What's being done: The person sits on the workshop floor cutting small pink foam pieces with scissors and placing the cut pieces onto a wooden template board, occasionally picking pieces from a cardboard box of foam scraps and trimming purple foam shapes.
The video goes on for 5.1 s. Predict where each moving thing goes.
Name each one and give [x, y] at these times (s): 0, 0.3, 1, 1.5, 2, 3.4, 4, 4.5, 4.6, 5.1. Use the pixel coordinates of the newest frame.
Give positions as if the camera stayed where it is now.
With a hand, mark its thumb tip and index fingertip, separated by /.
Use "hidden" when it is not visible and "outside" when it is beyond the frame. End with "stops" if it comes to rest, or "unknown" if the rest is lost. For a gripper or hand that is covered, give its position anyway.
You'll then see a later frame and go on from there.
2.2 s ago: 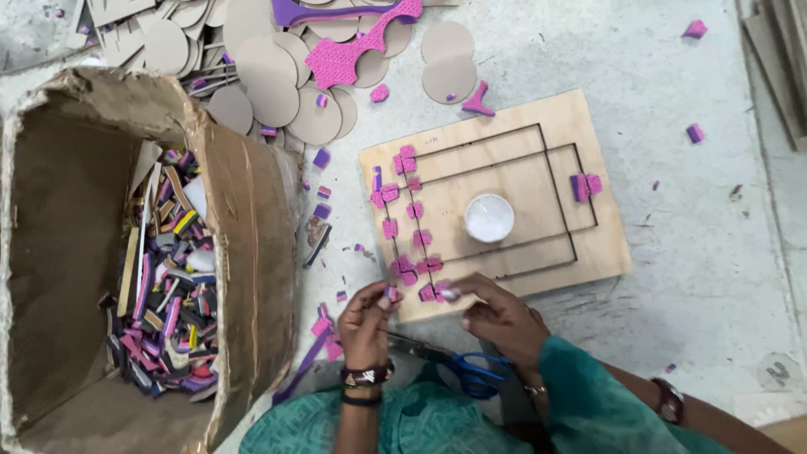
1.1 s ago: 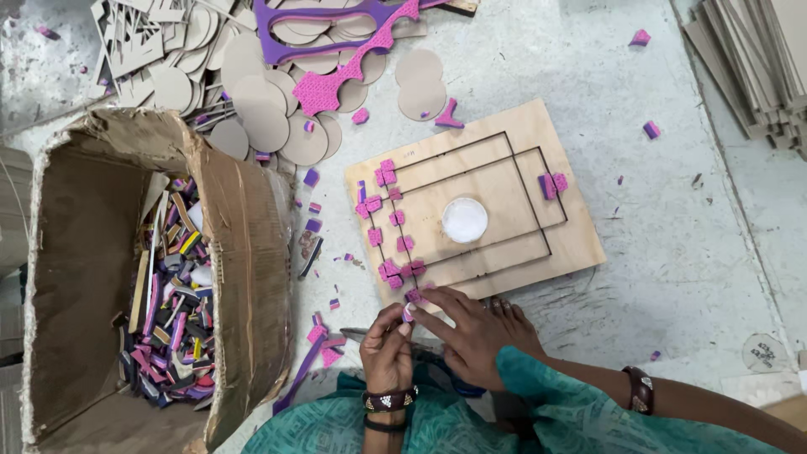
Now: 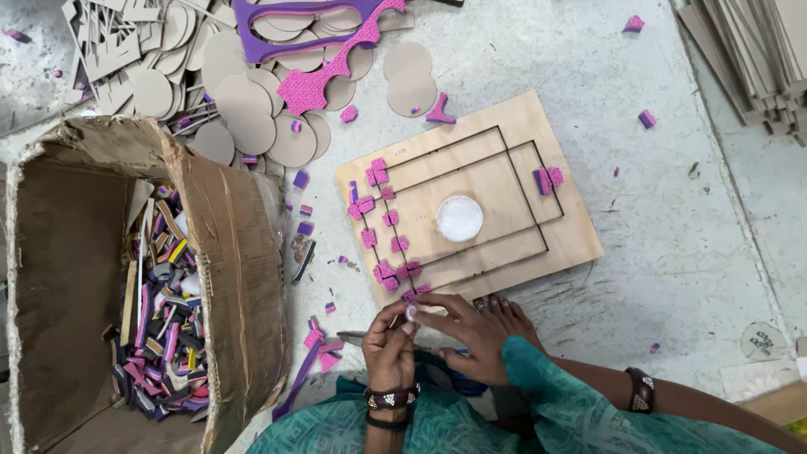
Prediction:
tiny pink and purple foam piece: [410, 311] [385, 283] hidden hidden hidden [382, 203] stops
tiny pink and purple foam piece: [305, 209] [305, 209] [305, 209] [305, 209] [305, 209] hidden [360, 339] [362, 322] [364, 321] [377, 314]
left hand: [407, 328]/[400, 306] [380, 291]/[375, 276] [379, 203]/[380, 179] [381, 200]/[384, 181] [377, 202]/[379, 200] [312, 207]/[304, 194] [349, 340]/[348, 328] [352, 335]/[349, 318] [351, 334]/[350, 318] [364, 326]/[362, 312]
right hand: [443, 356]/[407, 310] [468, 336]/[446, 311] [487, 328]/[481, 303] [487, 328]/[480, 303] [486, 326]/[481, 300] [489, 327]/[485, 304] [485, 279]/[472, 251] [463, 256]/[448, 225] [464, 252]/[448, 224] [469, 248]/[461, 223]

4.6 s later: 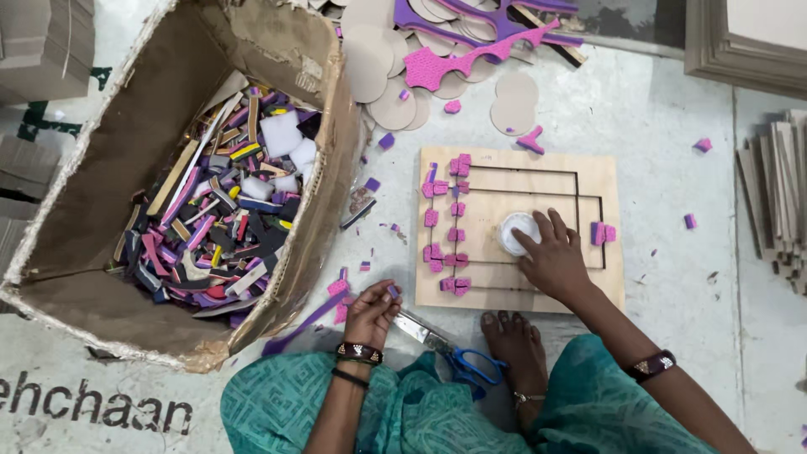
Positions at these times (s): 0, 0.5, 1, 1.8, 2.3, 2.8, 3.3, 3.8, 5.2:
tiny pink and purple foam piece: [392, 291] [407, 288] [408, 290] [418, 287] [429, 294] [431, 295] [430, 296] [431, 299] hidden
left hand: [386, 295]/[389, 281] [400, 293]/[402, 280] [404, 295]/[405, 282] [412, 295]/[415, 281] [422, 299]/[427, 288] [423, 300]/[428, 288] [422, 300]/[428, 290] [423, 302]/[429, 291] [459, 175]/[466, 171]
right hand: [523, 261]/[518, 232] [528, 260]/[530, 236] [530, 260]/[537, 234] [536, 255]/[524, 251] [458, 318]/[447, 296] [453, 330]/[437, 288] [458, 334]/[443, 291] [460, 343]/[438, 304] [520, 334]/[516, 310]

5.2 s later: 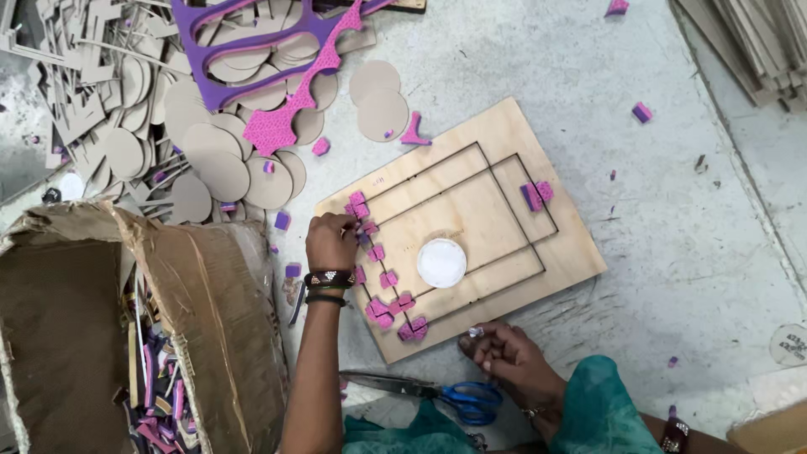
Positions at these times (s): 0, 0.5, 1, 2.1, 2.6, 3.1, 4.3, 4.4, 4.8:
blue-handled scissors: hidden hidden [421, 398] [400, 413] [400, 378] [385, 386] [439, 380] [438, 372] [438, 373]
tiny pink and purple foam piece: hidden hidden [337, 298] [307, 383] [333, 359] [329, 366] [323, 264] hidden hidden
left hand: [349, 231]/[353, 223] [344, 230]/[350, 220] [329, 308]/[328, 292] [311, 392]/[302, 381] [331, 369]/[325, 356] [347, 378]/[328, 354] [316, 274]/[313, 266] [325, 251]/[327, 240] [349, 230]/[356, 225]
right hand: [487, 361]/[477, 332] [487, 361]/[476, 336] [465, 425]/[433, 390] outside/[406, 393] [417, 445]/[408, 353] [398, 449]/[395, 360] [471, 408]/[451, 355] [476, 402]/[450, 349] [479, 398]/[456, 346]

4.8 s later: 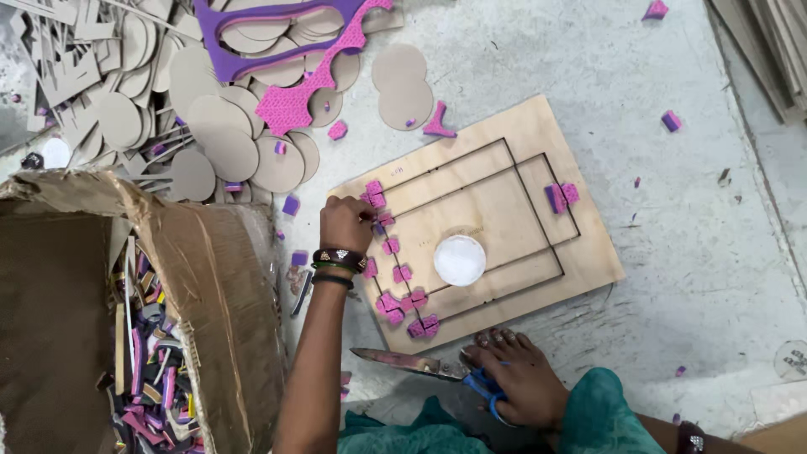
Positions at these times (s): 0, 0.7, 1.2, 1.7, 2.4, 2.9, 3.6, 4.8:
blue-handled scissors: [449, 372] [450, 369] [451, 368] [451, 367] [451, 370] [451, 370] [453, 366] [397, 399]
tiny pink and purple foam piece: hidden hidden hidden hidden hidden hidden [306, 308] [328, 395]
left hand: [365, 220]/[373, 215] [364, 219]/[371, 218] [371, 222]/[372, 220] [358, 218]/[363, 212] [335, 223]/[337, 218] [353, 228]/[357, 222] [293, 316]/[302, 305] [319, 400]/[324, 392]
right hand: [493, 400]/[471, 347] [497, 402]/[471, 347] [498, 402]/[472, 347] [497, 401]/[471, 346] [498, 404]/[472, 348] [501, 403]/[473, 346] [485, 422]/[478, 342] [430, 447]/[419, 372]

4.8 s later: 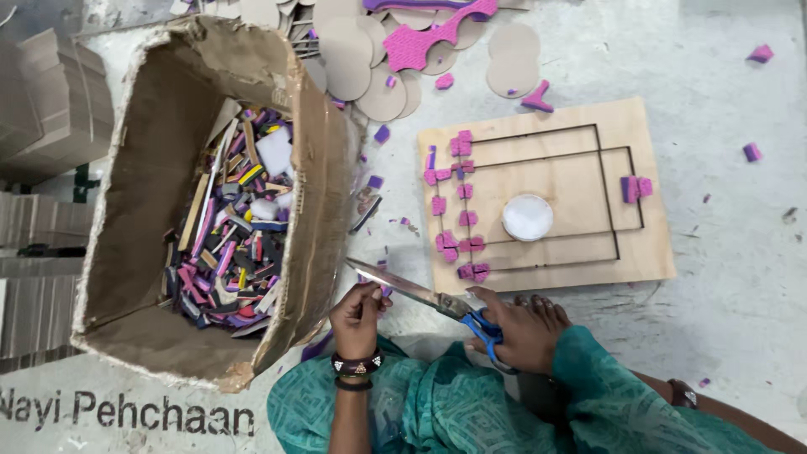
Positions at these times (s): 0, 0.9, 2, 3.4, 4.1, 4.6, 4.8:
blue-handled scissors: [451, 306] [484, 337] [482, 342] [492, 322] [507, 301] [495, 326] [492, 330]
small pink foam block: [430, 178] [430, 178] [430, 178] [430, 172] [395, 251] [402, 301] [404, 309]
left hand: [376, 292]/[382, 286] [435, 155]/[443, 150] [433, 165]/[439, 166] [435, 180]/[427, 166] [400, 262]/[388, 246] [402, 313]/[384, 284] [405, 322]/[384, 299]
right hand: [474, 352]/[477, 290] [522, 336]/[508, 306] [525, 340]/[510, 324] [519, 358]/[511, 293] [526, 367]/[533, 290] [526, 395]/[521, 293] [521, 400]/[520, 295]

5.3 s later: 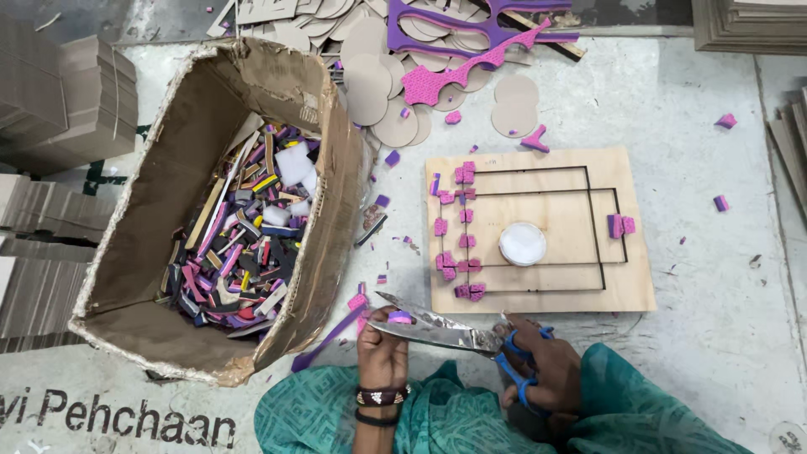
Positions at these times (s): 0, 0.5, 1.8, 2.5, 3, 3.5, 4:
small pink foam block: [400, 318] [413, 322] [392, 329] [370, 326] [394, 322] [401, 325] [409, 327]
left hand: [398, 332]/[390, 314] [408, 332]/[405, 314] [406, 352]/[407, 329] [368, 336]/[362, 318] [393, 341]/[389, 317] [399, 343]/[396, 321] [404, 342]/[404, 321]
right hand: [515, 394]/[511, 313] [498, 395]/[492, 300] [532, 388]/[491, 323] [507, 384]/[507, 328] [502, 408]/[498, 310] [499, 410]/[495, 308] [490, 414]/[488, 305]

